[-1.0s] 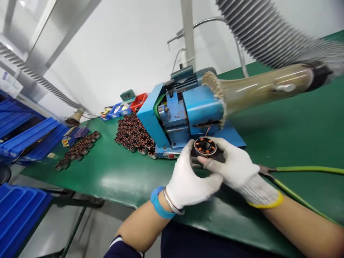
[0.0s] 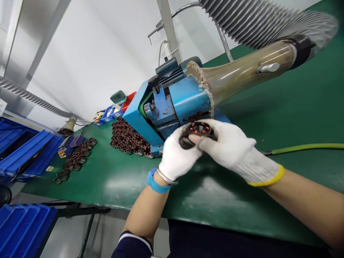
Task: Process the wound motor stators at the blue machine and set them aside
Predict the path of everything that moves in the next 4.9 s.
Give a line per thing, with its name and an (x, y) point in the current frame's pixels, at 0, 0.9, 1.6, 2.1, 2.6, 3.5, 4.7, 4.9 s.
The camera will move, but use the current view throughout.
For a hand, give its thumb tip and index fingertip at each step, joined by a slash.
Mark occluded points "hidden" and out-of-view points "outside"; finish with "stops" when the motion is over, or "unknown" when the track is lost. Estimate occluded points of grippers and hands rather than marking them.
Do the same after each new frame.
copper-wound motor stator: (198, 133) (188, 148) (198, 135) (191, 131) (194, 129) (193, 148) (177, 155) (155, 169)
left hand: (216, 148)/(197, 128) (209, 154)/(185, 134) (217, 143)/(197, 129) (214, 136)/(195, 125) (211, 134)/(195, 128) (215, 153)/(190, 141) (188, 157)/(187, 147) (151, 170)/(165, 163)
right hand: (191, 138)/(189, 131) (192, 151)/(190, 139) (196, 132)/(197, 126) (193, 130)/(189, 123) (193, 128)/(193, 122) (222, 124)/(230, 126) (196, 164)/(194, 148) unknown

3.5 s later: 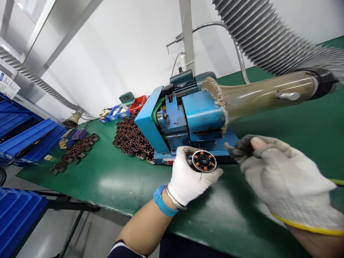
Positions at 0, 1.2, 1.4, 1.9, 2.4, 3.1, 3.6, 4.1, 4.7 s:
copper-wound motor stator: (204, 162) (188, 167) (160, 176) (86, 171) hidden hidden hidden hidden hidden
copper-wound motor stator: hidden hidden hidden hidden (147, 166) (209, 150) (206, 146) (199, 160) (203, 155)
left hand: (224, 170)/(198, 153) (196, 170)/(194, 159) (155, 176)/(169, 171) (118, 169)/(109, 158) (149, 172)/(146, 171) (221, 158)/(208, 141) (219, 151)/(207, 139) (203, 172)/(202, 153) (217, 165)/(198, 146)
right hand: (235, 142)/(242, 145) (205, 179)/(202, 161) unknown

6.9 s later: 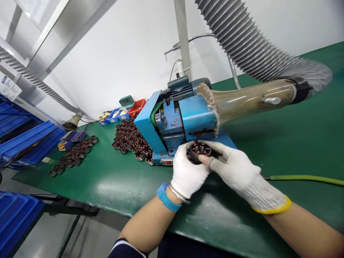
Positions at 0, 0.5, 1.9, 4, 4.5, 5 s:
copper-wound motor stator: (200, 151) (200, 143) (207, 165) (131, 190) hidden hidden
copper-wound motor stator: hidden hidden hidden hidden (124, 153) (159, 175)
left hand: (214, 162)/(196, 143) (221, 152)/(200, 139) (217, 172)/(203, 154) (138, 191)/(129, 180) (125, 151)/(123, 149) (170, 174)/(153, 166)
right hand: (196, 155)/(196, 143) (199, 146)/(196, 138) (218, 143)/(220, 146) unknown

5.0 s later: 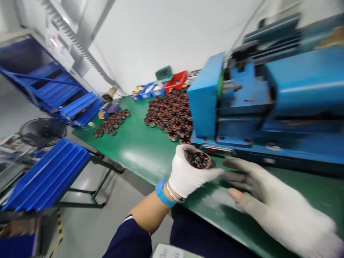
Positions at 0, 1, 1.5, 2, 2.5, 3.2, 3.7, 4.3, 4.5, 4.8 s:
copper-wound motor stator: (198, 159) (296, 133) (284, 158) (270, 157) (270, 166) (270, 150) (273, 160) (270, 155) (278, 149) (291, 134)
left hand: (215, 162)/(192, 149) (324, 149)/(287, 127) (317, 175)/(271, 141) (284, 166)/(267, 142) (266, 174)/(277, 155) (295, 171)/(270, 137) (291, 170)/(268, 147) (304, 169)/(269, 143) (324, 169)/(278, 135) (336, 151)/(286, 126)
right hand: (225, 185)/(223, 163) (292, 139)/(293, 123) (286, 167)/(291, 140) (336, 158)/(321, 153) (292, 176)/(270, 168) (295, 163)/(303, 163) (303, 152)/(310, 157) outside (278, 157)/(286, 142) (293, 143)/(296, 128)

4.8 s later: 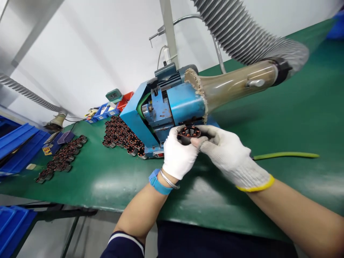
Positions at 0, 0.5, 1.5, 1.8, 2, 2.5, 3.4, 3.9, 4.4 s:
copper-wound motor stator: (189, 134) (189, 129) (187, 146) (188, 132) (191, 129) (180, 144) (175, 148) (182, 152) (187, 136)
left hand: (207, 138)/(187, 129) (212, 127)/(187, 126) (207, 150)/(184, 139) (210, 134)/(191, 127) (213, 131)/(192, 127) (174, 136)/(180, 137) (186, 155)/(170, 135) (195, 154)/(178, 143) (201, 144)/(183, 128)
right hand: (188, 140)/(190, 130) (193, 133)/(190, 127) (188, 150)/(188, 138) (190, 136)/(193, 127) (192, 135)/(195, 126) (193, 158)/(195, 142) (189, 158)/(183, 143) (205, 131)/(206, 132) unknown

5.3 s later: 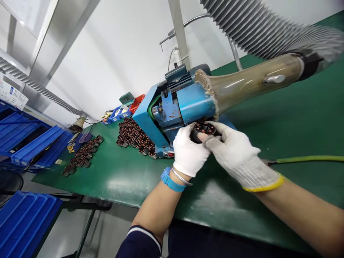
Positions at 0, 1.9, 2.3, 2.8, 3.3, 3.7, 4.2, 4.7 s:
copper-wound motor stator: hidden (137, 161) (188, 179) (192, 178) (204, 135) (206, 141) (204, 142) (202, 130)
left hand: (218, 141)/(201, 125) (143, 161)/(139, 159) (195, 198)/(187, 186) (203, 197)/(193, 170) (221, 141)/(196, 130) (216, 147)/(198, 134) (219, 149)/(196, 137) (223, 135)/(196, 128)
right hand: (198, 135)/(197, 127) (182, 180)/(177, 169) (193, 170)/(188, 174) unknown

